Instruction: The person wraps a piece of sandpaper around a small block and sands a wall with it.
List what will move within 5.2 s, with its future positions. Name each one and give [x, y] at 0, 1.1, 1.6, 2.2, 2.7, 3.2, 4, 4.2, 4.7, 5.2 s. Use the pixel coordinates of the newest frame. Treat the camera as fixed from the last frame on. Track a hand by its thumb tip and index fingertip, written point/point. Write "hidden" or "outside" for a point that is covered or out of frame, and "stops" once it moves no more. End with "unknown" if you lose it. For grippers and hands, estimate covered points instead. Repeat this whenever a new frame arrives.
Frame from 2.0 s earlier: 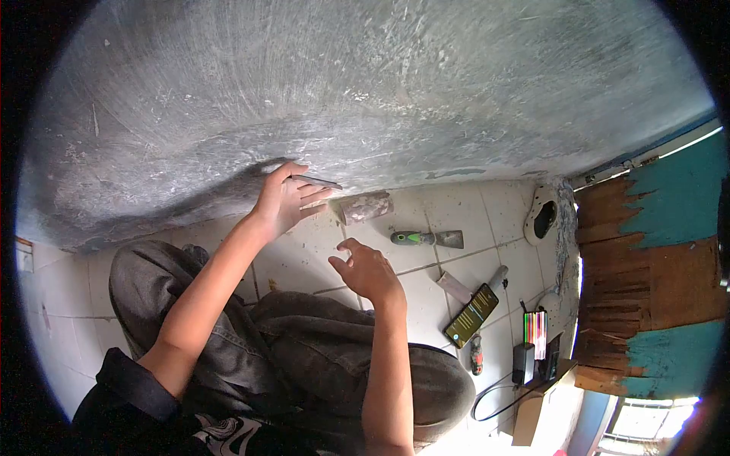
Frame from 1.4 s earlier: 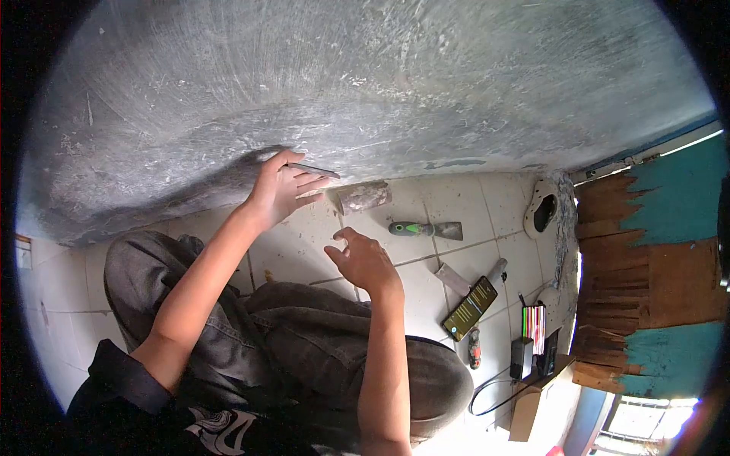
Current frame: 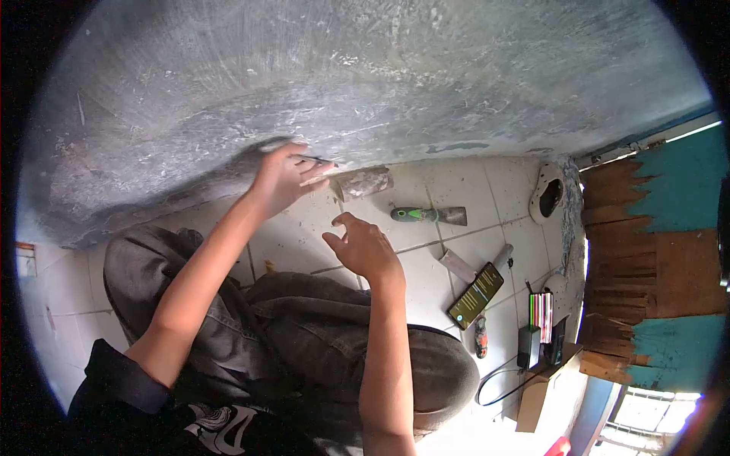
folded brown sandpaper strip: [313, 160] [322, 156] [324, 159] [322, 161] [322, 159] [309, 160] [309, 165] [315, 161] [327, 163] [324, 188]
left hand: [304, 145]/[318, 148] [302, 143]/[322, 149] [307, 151]/[312, 157] [304, 150]/[316, 157] [299, 145]/[315, 154] [297, 143]/[319, 155] [300, 149]/[309, 154] [299, 147]/[308, 153] [312, 159]/[311, 165] [327, 185]/[328, 193]
right hand: [325, 237]/[338, 225] [326, 237]/[339, 226] [326, 237]/[340, 226] [328, 236]/[341, 222] [570, 340]/[586, 265] [538, 207]/[497, 157] [313, 227]/[328, 210] [315, 236]/[330, 217] [312, 236]/[328, 217] [322, 223]/[338, 208]

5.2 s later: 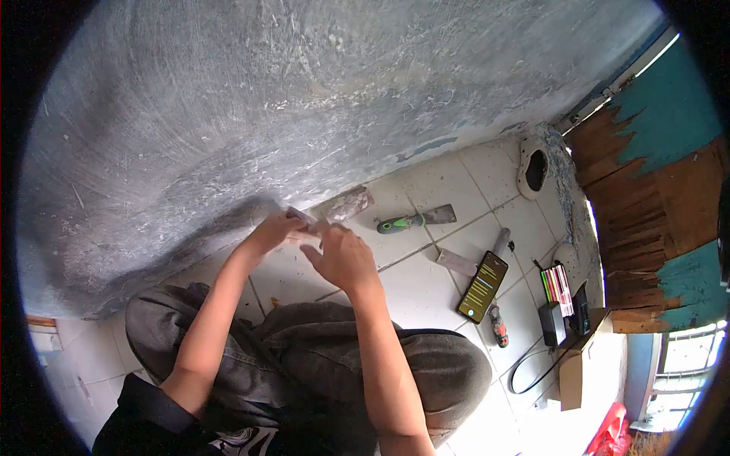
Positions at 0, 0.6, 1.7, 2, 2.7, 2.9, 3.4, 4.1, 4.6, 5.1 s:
folded brown sandpaper strip: [303, 220] [308, 255] [303, 234] [306, 234] [299, 242] [298, 245] [307, 247] [305, 253] [307, 244] [314, 252]
left hand: [305, 217]/[309, 224] [292, 232]/[305, 234] [304, 223]/[308, 217] [306, 218]/[310, 212] [310, 225]/[304, 215] [307, 229]/[302, 217] [310, 230]/[310, 218] [311, 226]/[313, 214] [310, 220]/[307, 210] [313, 217]/[313, 218]
right hand: [304, 252]/[317, 235] [309, 229]/[318, 228] [320, 221]/[326, 214] [327, 214]/[327, 210] [327, 215]/[324, 211] [331, 213]/[332, 203] [312, 209]/[321, 204] [310, 211]/[312, 210] [318, 209]/[319, 204] [324, 214]/[324, 208]

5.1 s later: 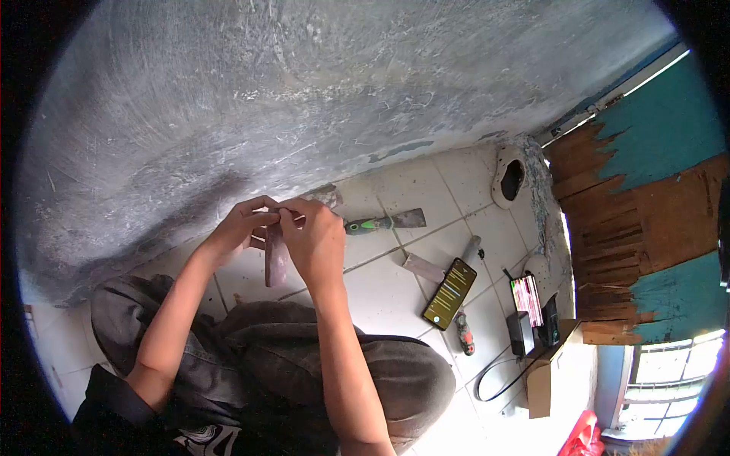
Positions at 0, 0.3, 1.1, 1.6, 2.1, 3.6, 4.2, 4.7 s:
folded brown sandpaper strip: [276, 251] [271, 247] [269, 250] [262, 250] [262, 251] [246, 250] [264, 244] [259, 247]
left hand: [277, 213]/[278, 215] [276, 211]/[277, 211] [277, 217]/[276, 215] [277, 226]/[278, 223] [280, 225]/[278, 227] [262, 234]/[263, 227] [275, 224]/[273, 216] [271, 228]/[269, 224]
right hand: [288, 212]/[289, 205] [288, 210]/[288, 203] [283, 219]/[289, 217] [282, 229]/[294, 218] [285, 233]/[292, 222] [270, 241]/[273, 232] [284, 227]/[289, 221] [286, 228]/[285, 227]

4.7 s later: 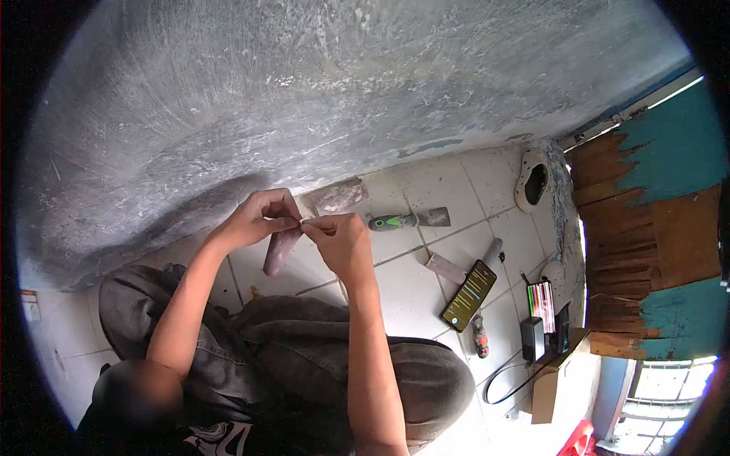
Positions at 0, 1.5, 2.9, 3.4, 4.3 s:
folded brown sandpaper strip: [283, 243] [295, 248] [298, 217] [290, 176] [289, 176]
left hand: [296, 223]/[295, 218] [304, 222]/[303, 213] [278, 189]/[278, 196] [262, 175]/[273, 179] [260, 171]/[277, 176]
right hand: [313, 224]/[312, 223] [315, 217]/[319, 220] [319, 202]/[323, 204] [325, 198]/[328, 198] [321, 205]/[323, 203]

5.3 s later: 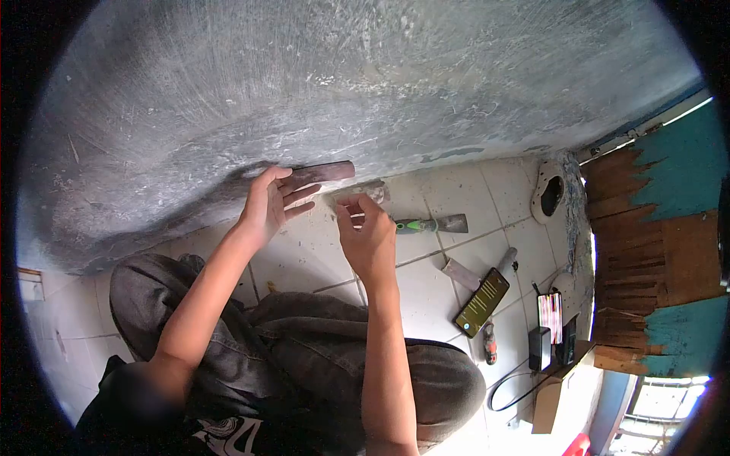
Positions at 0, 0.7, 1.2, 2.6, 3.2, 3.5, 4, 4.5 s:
folded brown sandpaper strip: [317, 174] [313, 174] [308, 175] [305, 179] [301, 181] [304, 181] [305, 177] [308, 184]
left hand: [288, 166]/[302, 173] [282, 158]/[309, 176] [276, 153]/[307, 174] [281, 157]/[307, 170] [274, 158]/[300, 171] [277, 161]/[299, 171] [281, 159]/[299, 165] [284, 162]/[303, 172]
right hand: [345, 209]/[346, 207] [338, 215]/[342, 208] [334, 215]/[336, 209] stops

